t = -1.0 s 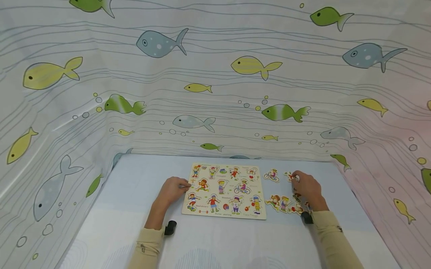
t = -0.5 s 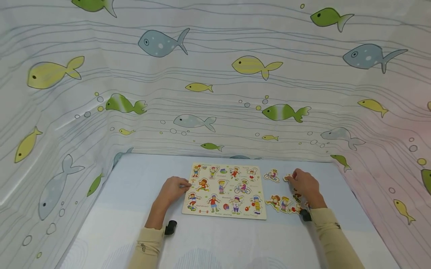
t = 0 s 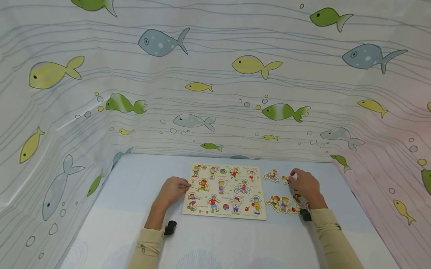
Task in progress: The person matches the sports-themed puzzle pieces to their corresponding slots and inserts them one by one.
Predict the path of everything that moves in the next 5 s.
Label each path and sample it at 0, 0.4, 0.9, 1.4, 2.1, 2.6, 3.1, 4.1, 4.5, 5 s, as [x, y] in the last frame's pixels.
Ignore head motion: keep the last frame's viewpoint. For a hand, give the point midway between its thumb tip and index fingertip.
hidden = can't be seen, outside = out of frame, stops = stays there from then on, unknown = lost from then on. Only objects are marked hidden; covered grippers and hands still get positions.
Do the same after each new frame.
red-shirted soccer player puzzle piece: [288, 179] [287, 179] [287, 179] [287, 180] [286, 179] [286, 177] [279, 173] [255, 174] [247, 174] [239, 175]
right hand: [287, 179] [285, 180] [284, 181] [285, 178] [283, 178] [283, 175] [276, 173] [253, 172] [246, 172] [237, 173]

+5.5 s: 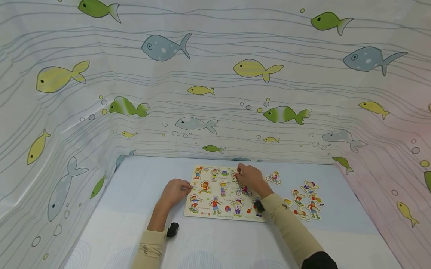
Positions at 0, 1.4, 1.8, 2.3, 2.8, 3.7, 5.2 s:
right hand: [233, 175] [237, 173] [240, 172] [242, 174] [249, 180] [263, 188] [292, 206]

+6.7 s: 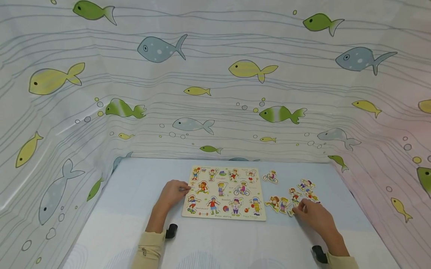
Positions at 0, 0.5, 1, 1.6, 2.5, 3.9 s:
basketball player puzzle piece: [294, 211] [296, 204] [289, 197] [278, 187] [265, 177] [252, 176]
right hand: [294, 213] [293, 207] [287, 200] [275, 188] [261, 178] [248, 175]

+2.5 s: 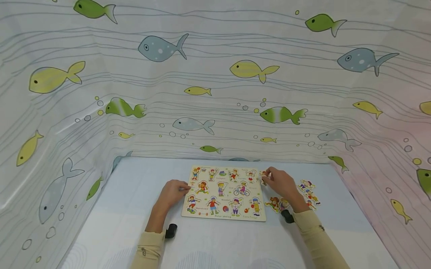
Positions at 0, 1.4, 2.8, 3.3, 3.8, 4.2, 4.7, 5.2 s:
basketball player puzzle piece: [265, 178] [252, 176] stops
right hand: [261, 178] [249, 176] [248, 177] [251, 179] [257, 181] [261, 188] [266, 196] [271, 204]

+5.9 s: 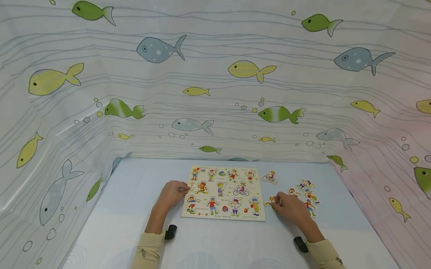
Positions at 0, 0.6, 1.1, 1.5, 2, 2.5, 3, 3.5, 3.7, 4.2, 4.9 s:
orange-shirted runner puzzle piece: [273, 203] [272, 200] [265, 197] [254, 194] [240, 192] [230, 191] [218, 190] [210, 188] [207, 187] [202, 187] [202, 188]
right hand: [271, 206] [271, 204] [265, 200] [252, 198] [238, 196] [226, 195] [216, 192] [207, 190] [204, 190] [201, 189] [199, 190]

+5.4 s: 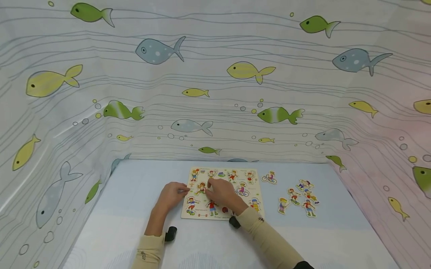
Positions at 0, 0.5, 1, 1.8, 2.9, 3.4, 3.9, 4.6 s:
right hand: [203, 191] [209, 194] [216, 196] [229, 200] [251, 201] [263, 203] [274, 205] [281, 208]

